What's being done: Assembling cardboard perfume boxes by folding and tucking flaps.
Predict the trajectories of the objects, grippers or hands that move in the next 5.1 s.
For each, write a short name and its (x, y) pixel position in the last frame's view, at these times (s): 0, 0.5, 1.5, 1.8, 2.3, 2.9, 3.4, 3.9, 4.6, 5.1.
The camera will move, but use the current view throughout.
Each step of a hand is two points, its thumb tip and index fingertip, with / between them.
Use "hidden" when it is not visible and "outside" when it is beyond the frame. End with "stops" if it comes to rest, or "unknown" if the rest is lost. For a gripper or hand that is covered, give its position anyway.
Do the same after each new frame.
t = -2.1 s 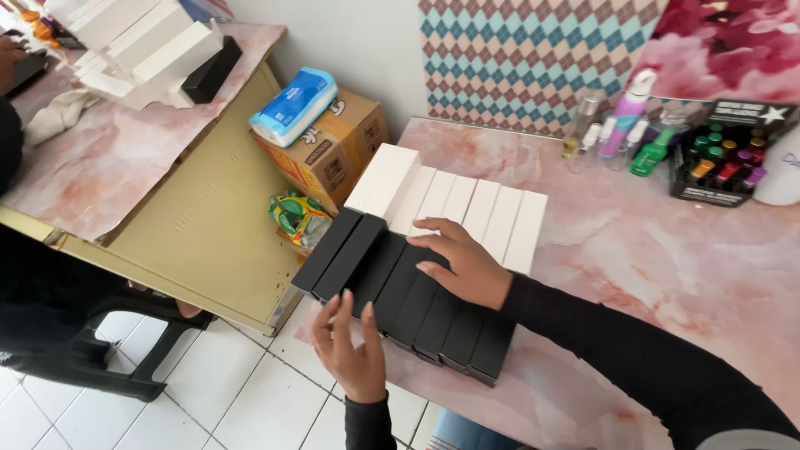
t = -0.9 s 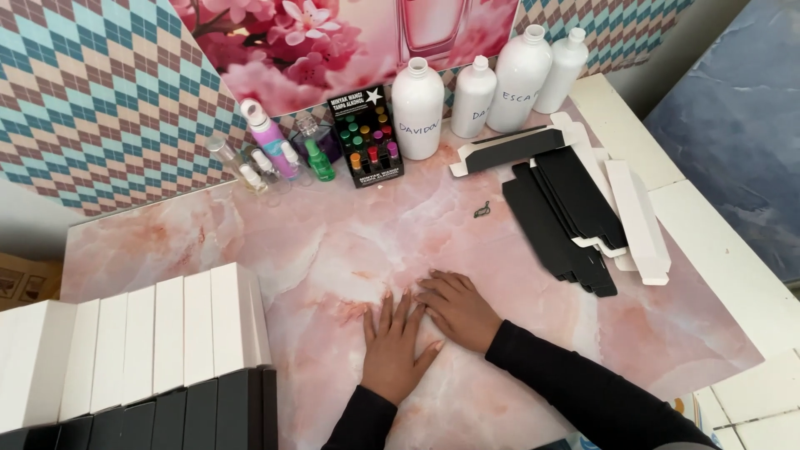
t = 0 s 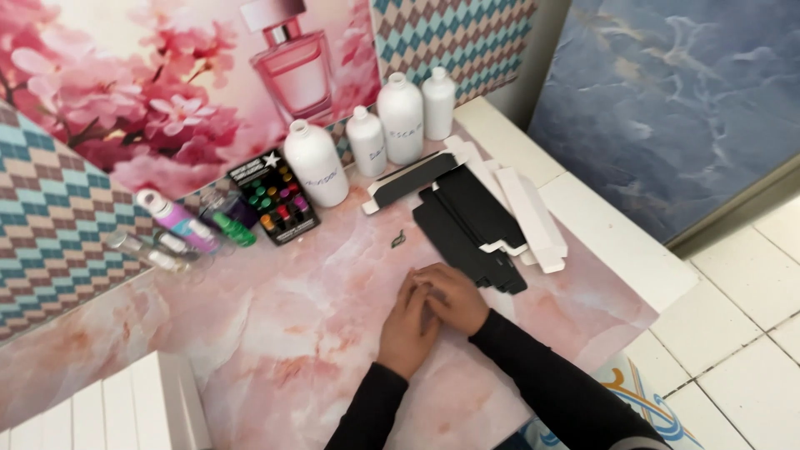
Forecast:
white cardboard perfume box: (531, 217) (527, 210) (329, 350) (287, 347) (294, 345) (296, 348) (298, 345) (303, 345) (300, 353) (297, 351)
left hand: (432, 316)/(430, 280) (518, 280)/(523, 246) (327, 334)/(304, 306) (281, 327)/(275, 304) (304, 323)/(284, 303) (313, 326)/(302, 302) (312, 324)/(302, 301) (314, 322)/(304, 300) (295, 327)/(287, 300) (294, 324)/(275, 300)
right hand: (423, 293)/(412, 278) (520, 249)/(517, 228) (357, 331)/(355, 302) (309, 330)/(309, 305) (318, 331)/(322, 314) (315, 290)/(319, 287) (328, 305)/(331, 305) (355, 358)/(362, 355) (315, 318)/(313, 309) (304, 307)/(309, 308)

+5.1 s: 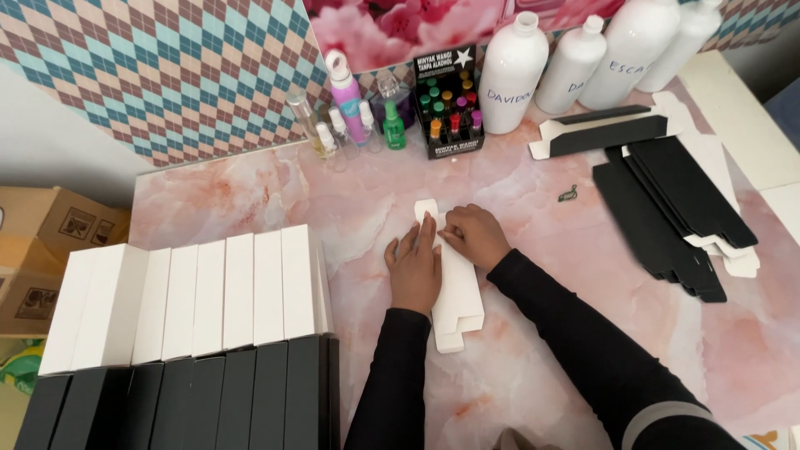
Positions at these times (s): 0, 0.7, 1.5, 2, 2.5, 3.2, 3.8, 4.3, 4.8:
white cardboard perfume box: (451, 278) (450, 276) (455, 274) (461, 273) (469, 270) stops
left hand: (438, 248)/(425, 216) (434, 249)/(426, 217) (439, 239)/(420, 220) (455, 250)/(442, 217) (458, 259)/(439, 222) (462, 258)/(458, 230) (469, 258)/(456, 229) (472, 263)/(470, 237) (476, 270)/(469, 237)
right hand: (445, 233)/(452, 237) (461, 310)/(468, 313) (473, 269)/(473, 253) (475, 269)/(470, 244) (472, 265)/(466, 252) (462, 224)/(469, 224) (467, 308)/(477, 311) (482, 247)/(491, 251) (487, 226)/(495, 229)

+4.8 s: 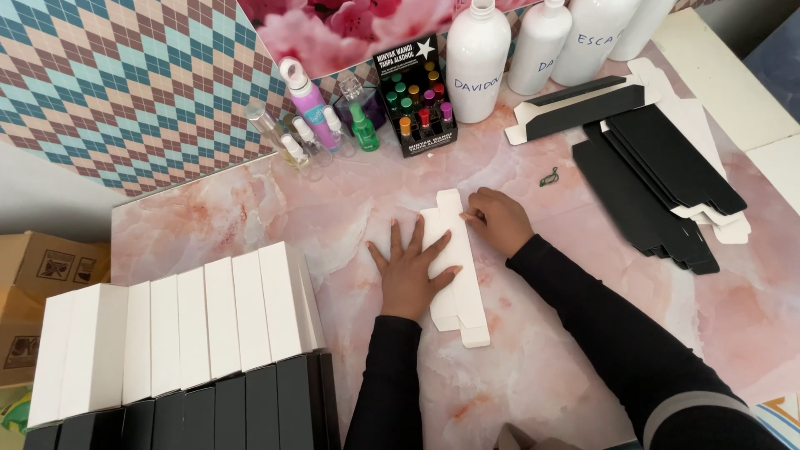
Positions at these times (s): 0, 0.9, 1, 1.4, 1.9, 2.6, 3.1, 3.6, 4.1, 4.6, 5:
white cardboard perfume box: (454, 267) (452, 267) (453, 266) (454, 270) (455, 269) (453, 269) (454, 286) (455, 291) (455, 293) (457, 301) (457, 303)
left hand: (459, 266)/(449, 233) (457, 267)/(447, 233) (457, 267)/(448, 233) (461, 265)/(440, 229) (431, 244)/(423, 222) (443, 249)/(403, 209) (449, 262)/(397, 209) (450, 266)/(407, 208) (450, 268)/(416, 210) (440, 253)/(422, 217) (440, 253)/(433, 248)
right hand: (468, 218)/(476, 220) (484, 309)/(493, 314) (485, 316)/(494, 321) (475, 276)/(478, 265) (455, 246)/(464, 221) (450, 265)/(460, 211) (455, 248)/(455, 214) (454, 249)/(454, 213) (455, 239)/(450, 231) (457, 245)/(452, 242) (457, 246)/(451, 242)

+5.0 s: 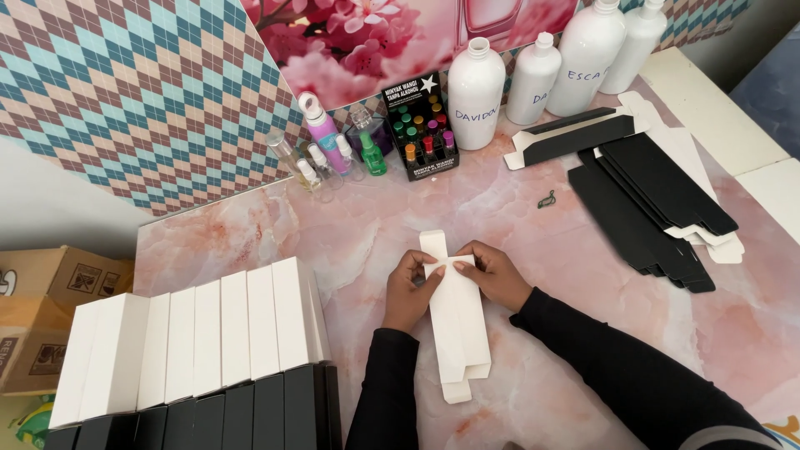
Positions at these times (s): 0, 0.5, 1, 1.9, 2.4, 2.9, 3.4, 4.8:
left hand: (441, 270)/(435, 266) (441, 268)/(443, 253) (443, 271)/(429, 242) (443, 268)/(442, 268) (448, 267)/(451, 273) (446, 270)/(450, 275) (435, 266)/(433, 240) (458, 289)/(451, 257)
right hand: (457, 264)/(453, 261) (459, 263)/(454, 260) (453, 267)/(452, 239) (459, 265)/(455, 270) (468, 253)/(466, 257) (465, 253)/(463, 259) (464, 252)/(464, 255) (458, 275)/(462, 246)

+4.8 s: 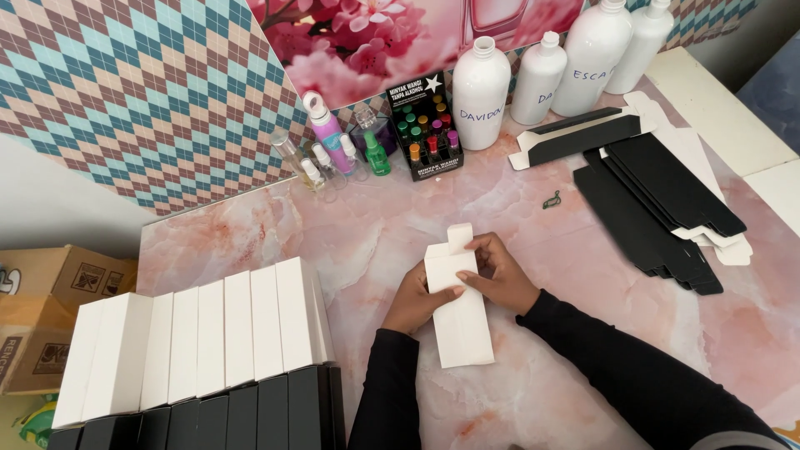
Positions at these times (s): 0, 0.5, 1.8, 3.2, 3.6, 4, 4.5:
white cardboard perfume box: (459, 305) (462, 306) (458, 305) (453, 287) (458, 268) (473, 251) (413, 230)
left hand: (463, 289)/(456, 257) (465, 291)/(442, 238) (444, 258)/(447, 261) (427, 254)/(416, 231) (433, 262)/(412, 225) (472, 287)/(450, 236) (414, 249)/(389, 222)
right hand: (463, 275)/(467, 246) (467, 260)/(468, 247) (468, 254)/(464, 258) (463, 271)/(462, 273) (463, 272)/(475, 249) (467, 276)/(497, 239) (515, 234)/(493, 223)

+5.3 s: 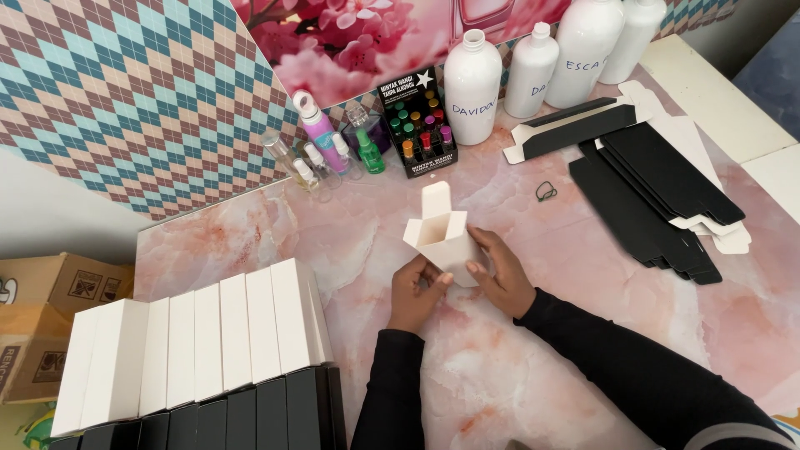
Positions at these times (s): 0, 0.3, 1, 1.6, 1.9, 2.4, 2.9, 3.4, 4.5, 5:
white cardboard perfume box: (448, 246) (436, 253) (437, 257) (436, 255) (443, 256) (452, 268) (454, 303) (450, 286) (445, 236) (444, 232)
left hand: (453, 276)/(446, 271) (455, 272)/(435, 245) (463, 281)/(425, 251) (462, 284)/(436, 260) (430, 256)/(438, 270) (454, 267)/(449, 272) (448, 261)/(441, 261) (446, 260)/(440, 266) (458, 268)/(446, 271) (456, 268)/(442, 254)
right hand: (471, 260)/(471, 225) (450, 281)/(449, 233) (447, 287)/(442, 249) (447, 287)/(446, 257) (456, 268)/(460, 253) (472, 248)/(469, 257) (463, 257)/(467, 272) (461, 253)/(469, 271) (469, 248)/(476, 266) (459, 259)/(463, 256)

